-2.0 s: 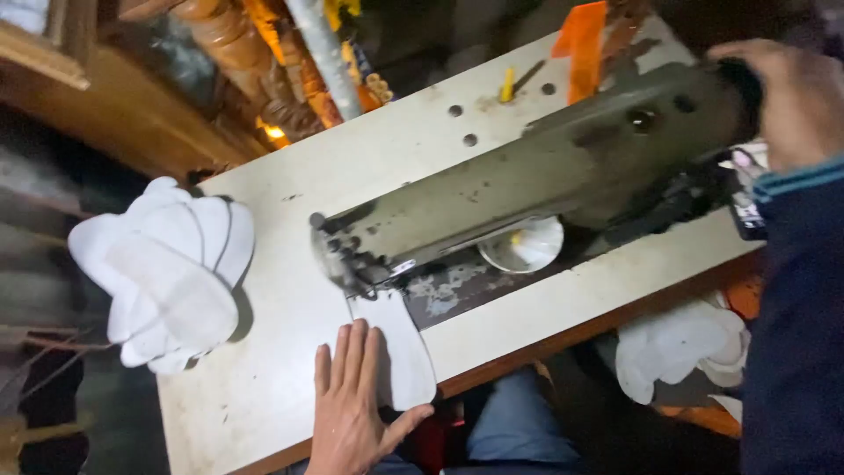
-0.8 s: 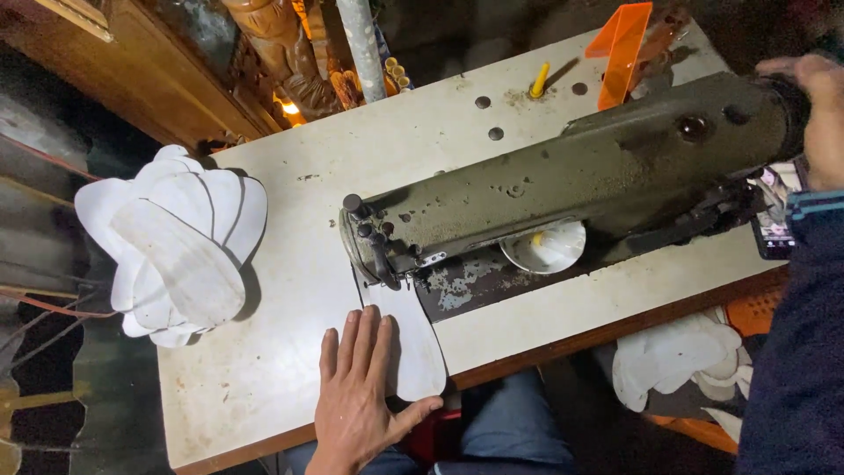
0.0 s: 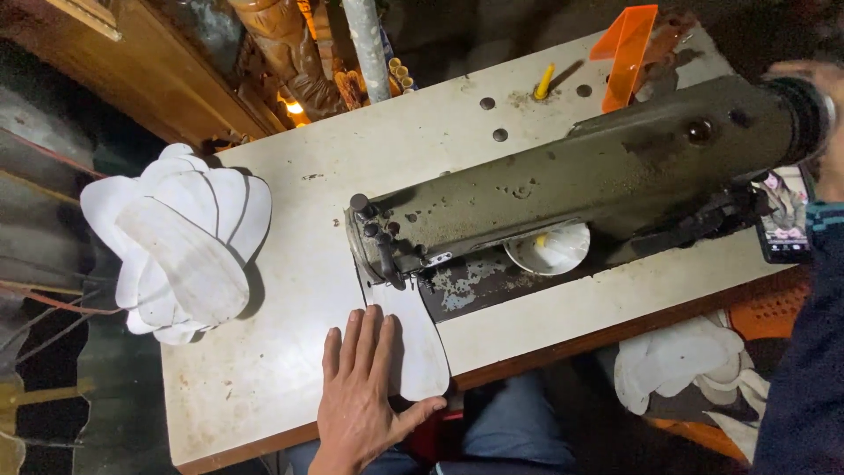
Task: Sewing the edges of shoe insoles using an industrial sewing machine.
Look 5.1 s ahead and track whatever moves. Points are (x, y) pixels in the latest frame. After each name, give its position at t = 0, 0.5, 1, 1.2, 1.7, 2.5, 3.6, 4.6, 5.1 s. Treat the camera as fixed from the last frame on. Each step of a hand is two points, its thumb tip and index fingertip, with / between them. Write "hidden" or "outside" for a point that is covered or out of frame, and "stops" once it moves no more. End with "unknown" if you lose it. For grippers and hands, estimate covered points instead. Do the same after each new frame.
white shoe insole: (406, 321) (407, 317) (400, 313) (408, 312) (411, 308) (405, 287) (390, 260) (355, 269) (349, 319)
left hand: (445, 403)/(389, 315) (443, 398)/(388, 314) (431, 389)/(384, 312) (432, 388)/(391, 307) (430, 382)/(389, 295) (425, 354)/(388, 293) (407, 334)/(377, 270) (398, 344)/(367, 289) (433, 372)/(389, 322)
right hand: (810, 64)/(768, 74) (771, 72)/(764, 90) unknown

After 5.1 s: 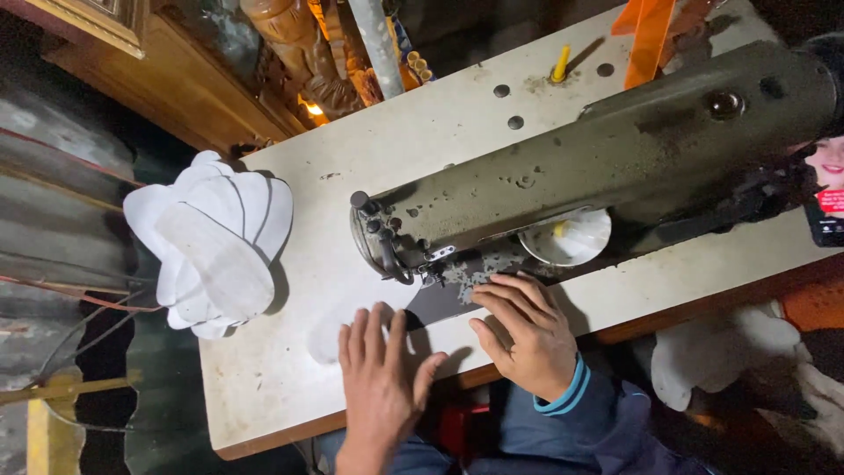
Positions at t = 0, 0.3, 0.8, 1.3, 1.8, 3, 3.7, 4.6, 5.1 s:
white shoe insole: (359, 306) (399, 321) (414, 327) (415, 316) (415, 304) (409, 288) (404, 282) (397, 263) (392, 251)
left hand: (441, 357)/(397, 309) (472, 367)/(437, 327) (455, 411)/(421, 345) (441, 386)/(419, 339) (439, 377)/(416, 325) (408, 311)/(393, 287) (406, 303)/(391, 270) (399, 289)/(363, 297) (397, 284)/(365, 285)
right hand: (473, 321)/(473, 294) (475, 322)/(476, 296) (474, 326)/(472, 305) (470, 329)/(468, 310) (470, 331)/(468, 309) (443, 334)/(437, 299) (444, 338)/(443, 310) (441, 342)/(441, 294) (436, 337)/(442, 288)

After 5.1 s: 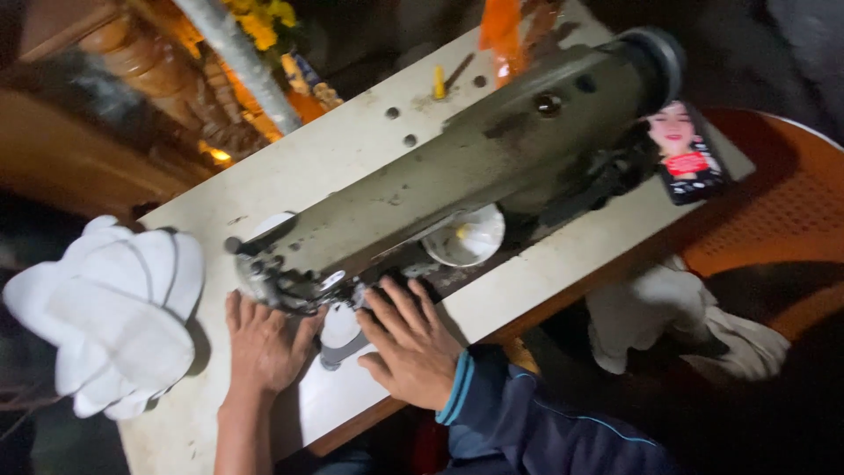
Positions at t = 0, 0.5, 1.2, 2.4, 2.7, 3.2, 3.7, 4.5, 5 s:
white shoe insole: (311, 285) (309, 284) (278, 304) (344, 355) (354, 351) (358, 348) (349, 344) (351, 333) (346, 331)
white shoe insole: hidden hidden hidden hidden hidden hidden hidden (656, 299) (794, 346)
left hand: (319, 317)/(291, 325) (312, 317)/(283, 277) (298, 337)/(269, 300) (402, 426)/(364, 394) (407, 421)/(368, 383) (396, 421)/(357, 371) (392, 405)/(353, 361) (384, 399)/(348, 350) (374, 398)/(344, 342)
right hand: (358, 362)/(357, 312) (353, 360)/(351, 317) (350, 361)/(349, 311) (508, 395)/(502, 369) (602, 329)/(608, 312) (619, 331)/(628, 313) (610, 321)/(612, 305) (625, 334)/(629, 337) outside

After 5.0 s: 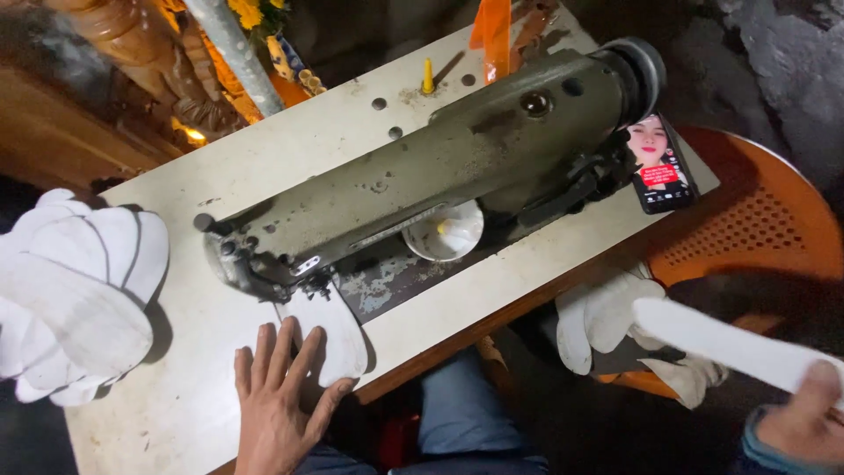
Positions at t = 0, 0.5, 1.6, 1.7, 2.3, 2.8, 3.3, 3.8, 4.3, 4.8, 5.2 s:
white shoe insole: (320, 319) (312, 316) (302, 304) (302, 304) (302, 301) (304, 300) (305, 291) (304, 272) (306, 265) (299, 266) (297, 261)
white shoe insole: (745, 350) (408, 424) (325, 408) (324, 405) (327, 405) (343, 404) (380, 407) (364, 403) (351, 394) (347, 397) (344, 402)
left hand: (346, 388)/(318, 330) (339, 387)/(310, 337) (307, 387)/(311, 351) (307, 387)/(311, 349) (303, 379)/(309, 346) (320, 392)/(313, 346) (324, 369)/(314, 335) (318, 355)/(311, 324) (313, 353)/(304, 322) (319, 356)/(300, 319) (315, 347)/(299, 315)
right hand: (806, 359)/(806, 361) outside/(433, 466) (711, 155)/(714, 133) (692, 164)/(689, 155) unknown

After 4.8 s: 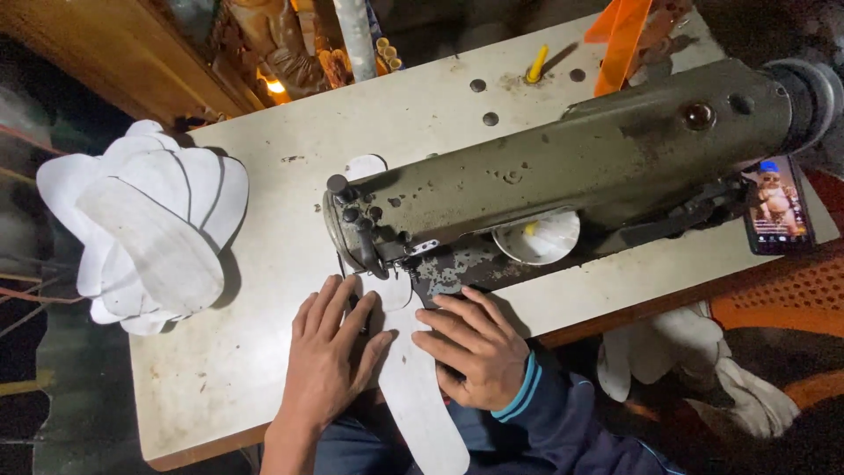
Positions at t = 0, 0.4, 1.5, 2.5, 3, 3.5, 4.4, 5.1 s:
white shoe insole: (380, 241) (378, 236) (374, 228) (369, 218) (369, 211) (369, 204) (366, 185) (349, 171)
white shoe insole: (413, 385) (410, 390) (403, 392) (405, 386) (404, 375) (404, 366) (399, 343) (396, 330)
left hand: (386, 337)/(373, 296) (383, 326)/(372, 291) (372, 315)/(367, 282) (375, 314)/(365, 274) (373, 306)/(355, 267) (357, 300)/(356, 259) (353, 283)/(349, 272) (322, 273)/(318, 223)
right hand: (432, 360)/(415, 337) (432, 370)/(417, 347) (424, 383)/(413, 345) (427, 372)/(408, 336) (425, 362)/(408, 328) (426, 355)/(405, 321) (429, 342)/(408, 304) (427, 339)/(416, 306)

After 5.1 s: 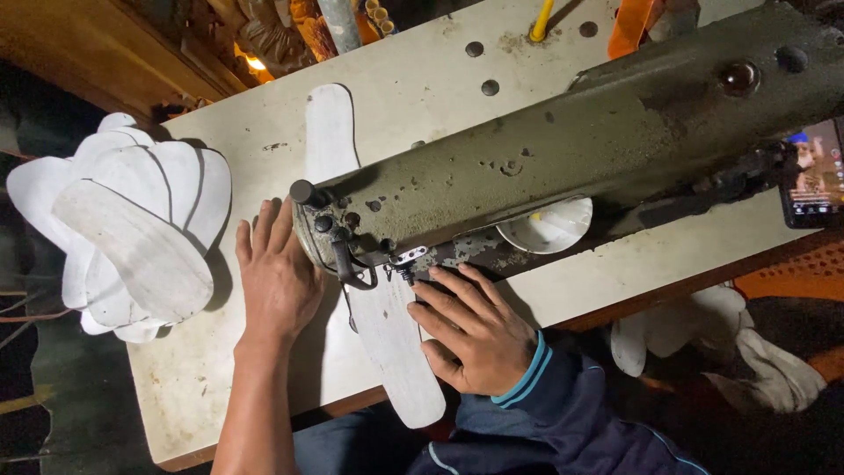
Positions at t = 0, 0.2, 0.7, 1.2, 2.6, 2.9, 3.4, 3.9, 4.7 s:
white shoe insole: (334, 158) (301, 176) (290, 201) (250, 238) (146, 244) stops
white shoe insole: (390, 334) (388, 329) (388, 330) (388, 324) (375, 304) (381, 300) (377, 295) (378, 294) (386, 294)
left hand: (314, 270)/(304, 218) (288, 249)/(287, 230) (294, 261)/(258, 225) (266, 291)/(223, 253) (392, 386)/(374, 346) (398, 380)/(377, 341) (400, 368)/(380, 330) (400, 358)/(380, 319) (382, 344)/(356, 279)
right hand: (423, 342)/(411, 306) (422, 341)/(411, 307) (417, 342)/(411, 311) (416, 349)/(412, 321) (405, 328)/(396, 298) (408, 323)/(402, 300) (415, 321)/(404, 302) (419, 323)/(407, 304) (428, 323)/(414, 305)

